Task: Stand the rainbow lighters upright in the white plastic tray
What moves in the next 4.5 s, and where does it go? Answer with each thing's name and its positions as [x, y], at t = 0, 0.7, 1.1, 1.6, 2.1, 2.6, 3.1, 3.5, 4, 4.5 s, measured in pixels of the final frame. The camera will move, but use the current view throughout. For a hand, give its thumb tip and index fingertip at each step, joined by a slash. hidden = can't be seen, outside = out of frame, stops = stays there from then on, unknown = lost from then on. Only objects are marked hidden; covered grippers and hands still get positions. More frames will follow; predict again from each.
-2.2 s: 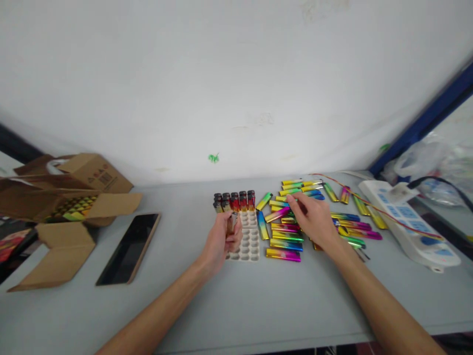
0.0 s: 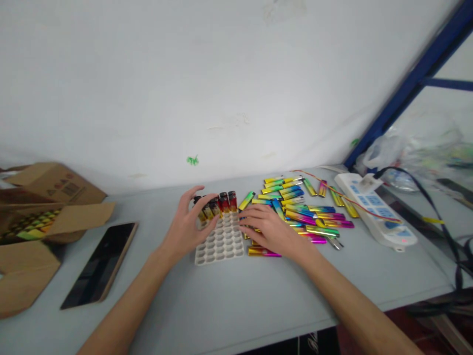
rainbow lighter: [293, 179] [293, 179] [277, 179] [272, 179] [232, 221] [219, 220] [212, 221] [213, 224] [210, 220] [209, 218]
left hand: [215, 216]/[217, 196] [239, 257]/[244, 240] [238, 251]/[241, 235] [228, 236]/[233, 232] [233, 228]/[231, 219] [229, 223]/[227, 220] [214, 206]/[214, 232] [216, 210]/[217, 231] [212, 205]/[215, 227] [206, 202]/[218, 220]
right hand: [241, 230]/[237, 228] [315, 178]/[312, 179] [282, 177]/[274, 176] [275, 182]/[273, 181] [229, 221]/[237, 213] [261, 193]/[262, 198] [265, 198]/[265, 204] [263, 202]/[261, 205] [262, 203]/[261, 208] [261, 204]/[261, 212]

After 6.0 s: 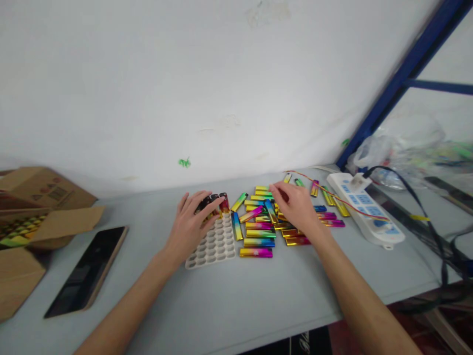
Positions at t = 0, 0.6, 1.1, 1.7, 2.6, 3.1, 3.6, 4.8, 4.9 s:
rainbow lighter: [287, 179] [287, 179] [287, 179] [287, 179] [241, 183] [243, 204] [236, 217] [194, 225] [195, 228]
left hand: [215, 214]/[222, 200] [212, 224]/[219, 212] [218, 235]/[226, 233] [220, 239]/[227, 236] [226, 243]/[222, 240] [224, 261]/[224, 248] [228, 255]/[222, 247] [199, 210]/[197, 239] [201, 212]/[197, 240]
right hand: [270, 189]/[270, 196] [298, 181]/[298, 172] [291, 175]/[288, 169] [278, 175]/[278, 175] [239, 185]/[241, 181] [240, 209]/[243, 203] [235, 224]/[236, 213] [273, 196]/[288, 217] [275, 193]/[287, 214]

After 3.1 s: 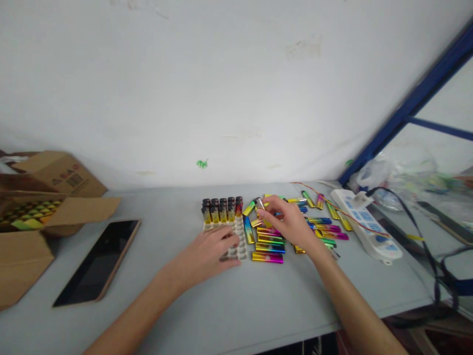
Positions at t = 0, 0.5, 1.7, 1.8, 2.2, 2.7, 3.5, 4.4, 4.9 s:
rainbow lighter: [262, 208] [255, 220] [219, 223] [218, 226] [216, 228] [223, 223] [235, 209] [239, 210] [239, 211]
left hand: [236, 262]/[236, 249] [243, 256]/[236, 248] [224, 209]/[217, 237] [224, 211]/[217, 238] [223, 213]/[217, 236] [231, 212]/[232, 214] [246, 210]/[244, 207] [240, 219]/[245, 204] [235, 238]/[243, 236]
right hand: [259, 212]/[259, 207] [253, 226]/[253, 216] [289, 203]/[301, 224] [291, 201]/[300, 222] [285, 203]/[278, 188] [283, 203]/[283, 208] [283, 209]/[273, 191] [319, 188]/[325, 213] [290, 205]/[284, 196]

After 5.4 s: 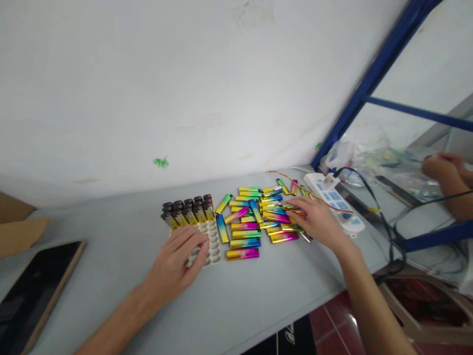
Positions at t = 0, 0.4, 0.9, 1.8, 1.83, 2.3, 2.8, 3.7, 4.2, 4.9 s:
rainbow lighter: [272, 193] [272, 193] [269, 198] [190, 230] [188, 231] [177, 228] [181, 234] [141, 215] [164, 227] [170, 225]
left hand: [204, 245]/[210, 246] [207, 245]/[211, 248] [206, 243]/[209, 245] [198, 226]/[190, 230] [195, 225]/[189, 227] [183, 218]/[179, 239] [194, 229]/[180, 245] [157, 210]/[151, 214] [170, 228]/[170, 223] [173, 228]/[175, 211]
right hand: [288, 212]/[283, 206] [280, 202]/[274, 203] [274, 199]/[275, 201] [234, 198]/[242, 208] [235, 200]/[242, 209] [240, 202]/[248, 214] [238, 206]/[247, 219] [238, 206]/[246, 219] [239, 206]/[246, 219] [261, 187]/[265, 200]

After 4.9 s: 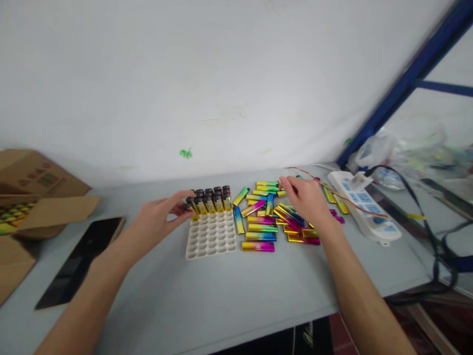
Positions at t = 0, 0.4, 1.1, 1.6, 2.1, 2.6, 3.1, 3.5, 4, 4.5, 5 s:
rainbow lighter: [328, 237] [328, 237] [328, 237] [328, 237] [318, 224] [323, 230] [325, 230] [331, 222] [234, 233] [204, 220] [198, 219]
left hand: [195, 213]/[197, 197] [188, 201]/[186, 184] [214, 225]/[218, 222] [221, 229]/[221, 227] [220, 227]/[218, 226] [217, 225]/[216, 224] [223, 230]/[222, 229] [224, 229]/[222, 229] [239, 241]/[237, 248] [208, 204]/[217, 223] [203, 204]/[201, 227]
right hand: [281, 180]/[284, 195] [302, 169]/[311, 192] [324, 180]/[317, 171] [346, 218]/[331, 215] [324, 231]/[320, 221] [325, 207]/[326, 213] [336, 240]/[330, 227] [339, 231]/[339, 223] [239, 237]/[232, 220] [262, 196]/[258, 190] [263, 196]/[259, 194]

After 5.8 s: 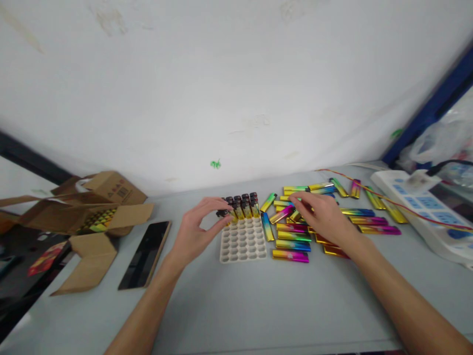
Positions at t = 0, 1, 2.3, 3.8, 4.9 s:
rainbow lighter: hidden hidden [254, 233] [229, 220] [234, 215]
left hand: [231, 217]/[233, 210] [234, 216]/[238, 202] [261, 235]/[263, 238] [243, 216]/[235, 221] [238, 219]/[242, 214]
right hand: [293, 200]/[288, 202] [340, 187]/[336, 186] [249, 214]/[260, 217] [277, 201]/[278, 207] [256, 227]/[258, 232]

